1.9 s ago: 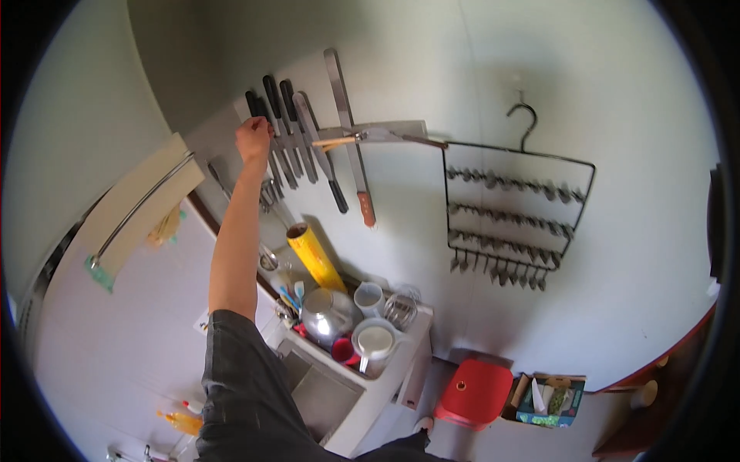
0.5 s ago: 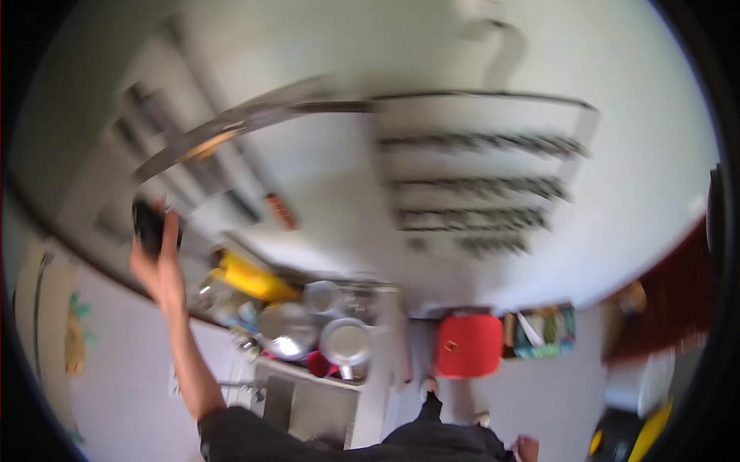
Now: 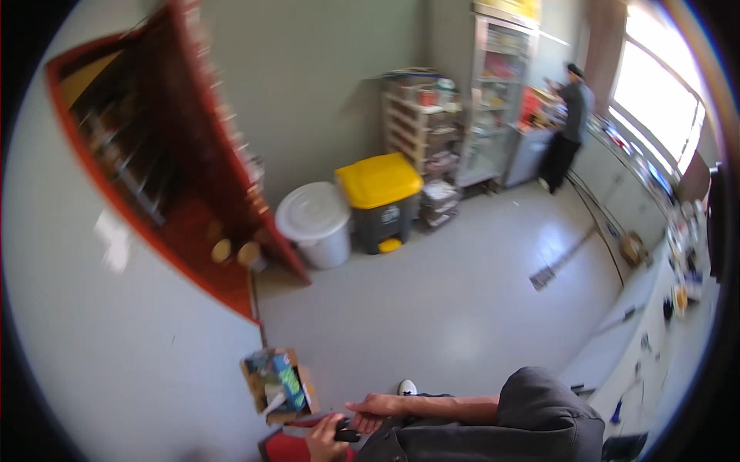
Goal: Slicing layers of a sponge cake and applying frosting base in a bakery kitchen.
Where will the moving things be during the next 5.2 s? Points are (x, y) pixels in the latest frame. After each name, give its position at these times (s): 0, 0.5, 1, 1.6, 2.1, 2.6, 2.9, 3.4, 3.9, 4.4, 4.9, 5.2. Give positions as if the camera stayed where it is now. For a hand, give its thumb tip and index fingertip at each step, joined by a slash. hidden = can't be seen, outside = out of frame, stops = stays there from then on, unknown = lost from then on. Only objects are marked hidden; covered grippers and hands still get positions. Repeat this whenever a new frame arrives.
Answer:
long serrated cake knife with black handle: (331, 423) (459, 299) (529, 247) (604, 280) (639, 337) (636, 367) (641, 372) (674, 311) (677, 312) (673, 305) (672, 301) (672, 295)
palette knife with black handle: (320, 433) (440, 298) (510, 247) (593, 274) (632, 329) (628, 360) (634, 362) (652, 348) stops
left hand: (344, 432)/(340, 420) (451, 327)/(464, 324) (503, 263)/(516, 267) (582, 260)/(594, 268) (545, 249)/(541, 250) (614, 239)/(614, 242) (645, 252)/(645, 254) (681, 299)/(684, 302) (678, 307)/(680, 312) stops
right hand: (349, 406)/(357, 424) (452, 310)/(443, 311) (515, 258)/(510, 265) (592, 277)/(589, 282) (635, 327)/(633, 330) (632, 359)/(630, 362) (638, 362)/(635, 367) (670, 304)/(667, 313) (671, 301)/(668, 310) (665, 295)/(665, 303) (666, 296)/(664, 297) (665, 289)/(663, 292)

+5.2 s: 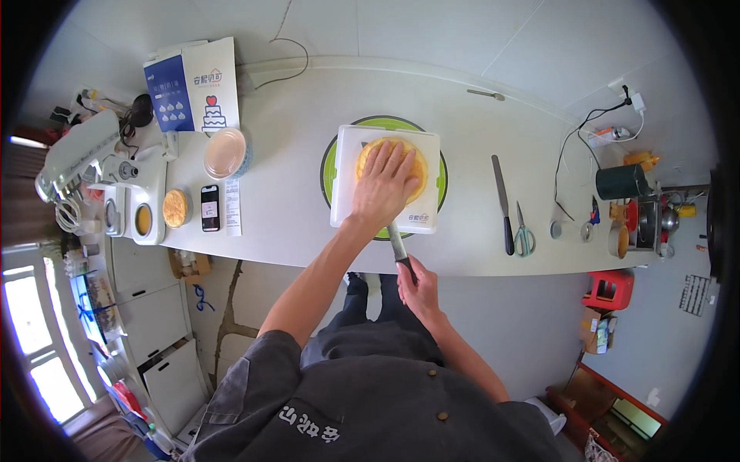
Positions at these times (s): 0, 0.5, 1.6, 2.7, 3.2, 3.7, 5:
long serrated cake knife with black handle: (392, 226) (382, 217) (482, 211) (487, 215) (487, 215) hidden hidden
top sponge cake layer: (392, 170) (392, 170) (397, 162) (282, 204) (278, 206) (278, 206) hidden
left hand: (415, 179)/(411, 152) (417, 177)/(413, 151) (376, 186)/(380, 166) (274, 207)/(276, 206) (280, 298)/(283, 291) (388, 390)/(390, 385) outside
right hand: (398, 263)/(396, 257) (392, 254)/(390, 249) (486, 259)/(495, 245) (465, 303)/(470, 287) (438, 275)/(443, 272) (388, 252)/(389, 250) (249, 392)/(250, 387)

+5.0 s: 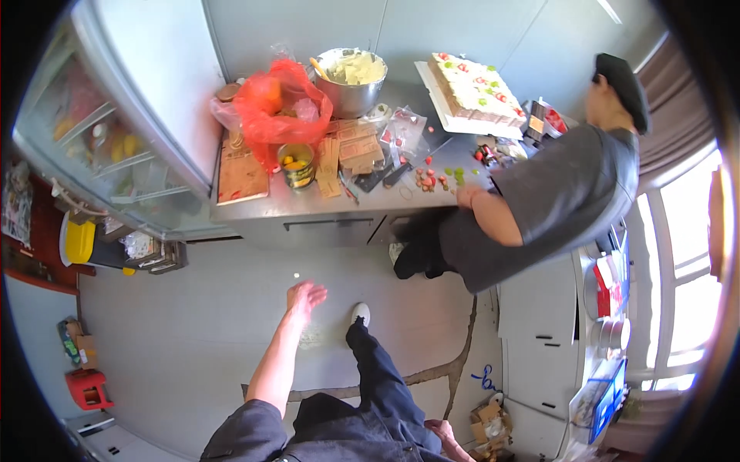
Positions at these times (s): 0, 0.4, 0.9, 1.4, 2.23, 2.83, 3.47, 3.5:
stainless steel fridge door: (310, 230) (301, 239) (301, 284) (237, 295) (240, 283) (235, 295) (273, 290) (277, 290)
steel mixing bowl of cream: hidden hidden hidden (295, 225) (308, 212) (295, 263) (423, 423) (421, 434)
left hand: (309, 284)/(309, 282) (334, 232)/(333, 227) (317, 308)/(319, 299) (207, 348)/(205, 341) (197, 348)/(196, 346) (206, 355)/(205, 349) (279, 334)/(275, 332) (289, 329)/(277, 320)
right hand: (425, 422)/(424, 419) (445, 372)/(440, 375) (442, 371)/(439, 372) (399, 346)/(400, 342) (344, 215)/(341, 215) (350, 284)/(353, 282) (418, 442)/(420, 438) (416, 451)/(417, 448)

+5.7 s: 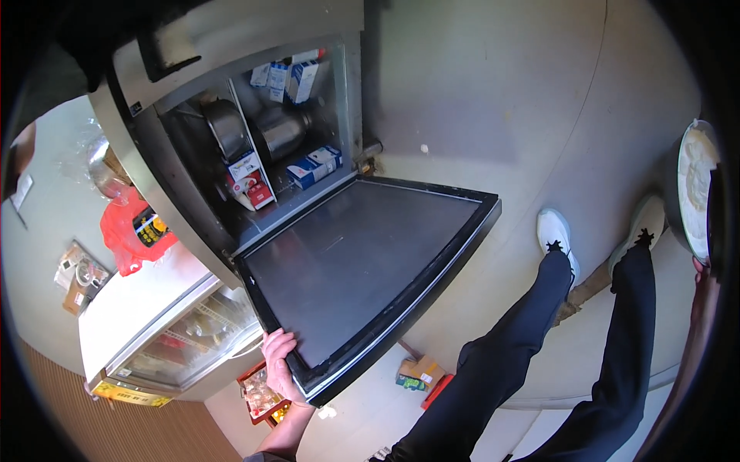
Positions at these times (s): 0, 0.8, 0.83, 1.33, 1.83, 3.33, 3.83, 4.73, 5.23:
stainless steel fridge door: (361, 275) (306, 171) stops
left hand: (280, 363)/(296, 345) (273, 333)/(272, 285) (329, 376)/(342, 326) (486, 363)/(502, 346) unknown

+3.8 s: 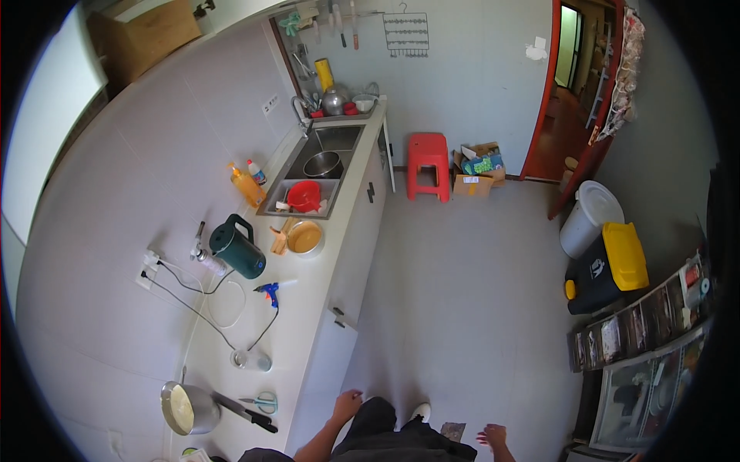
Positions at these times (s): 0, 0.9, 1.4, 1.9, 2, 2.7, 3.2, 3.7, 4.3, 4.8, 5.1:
silicone spatula with blue handle: hidden (307, 101) (307, 101) (308, 102) (307, 105) (314, 79) (384, 104) (426, 183) (460, 290) (315, 415) (278, 430)
left hand: (358, 398)/(360, 395) (378, 252)/(380, 255) (348, 137)/(349, 139) (307, 104)/(308, 106) (303, 104)/(305, 106) (312, 81)/(311, 86) (374, 109)/(378, 115) (426, 183)/(424, 197) (473, 318)/(472, 319) (526, 307)/(523, 310) (491, 375)/(489, 375)
right hand: (486, 427)/(485, 425) (476, 294)/(474, 295) (475, 195)/(475, 201) (481, 194)/(483, 196) (477, 180)/(480, 187) (465, 151)/(469, 157) (402, 120)/(393, 122) (429, 170)/(427, 177) (451, 267)/(452, 268) (334, 403)/(337, 400) (298, 422)/(304, 417)

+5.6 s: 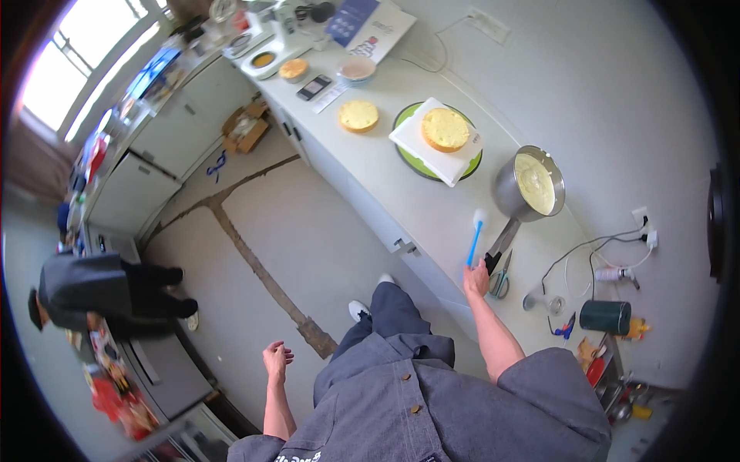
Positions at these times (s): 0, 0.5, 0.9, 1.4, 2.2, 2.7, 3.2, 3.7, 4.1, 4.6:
bottom sponge cake layer: (445, 129) (445, 129) (445, 136) (454, 159) (445, 132) stops
light blue paper bowl: (356, 72) (356, 72) (356, 72) (356, 72) (359, 75) (367, 71) (352, 98) (372, 175) (424, 223) (446, 216)
left hand: (282, 347)/(284, 344) (361, 186)/(364, 179) (422, 146)/(426, 129) (409, 144)/(417, 131) (346, 79)/(343, 87) (356, 72)/(350, 74) (342, 99)/(338, 99) (375, 176)/(370, 175) (430, 219)/(423, 216) (420, 235)/(422, 225)
right hand: (471, 264)/(478, 262) (477, 161)/(481, 160) (464, 155)/(463, 159) (475, 167)/(478, 173) (372, 190)/(382, 195) (361, 184)/(368, 192) (338, 139)/(360, 133) (356, 200)/(365, 198) (411, 241)/(429, 236) (430, 235)/(452, 235)

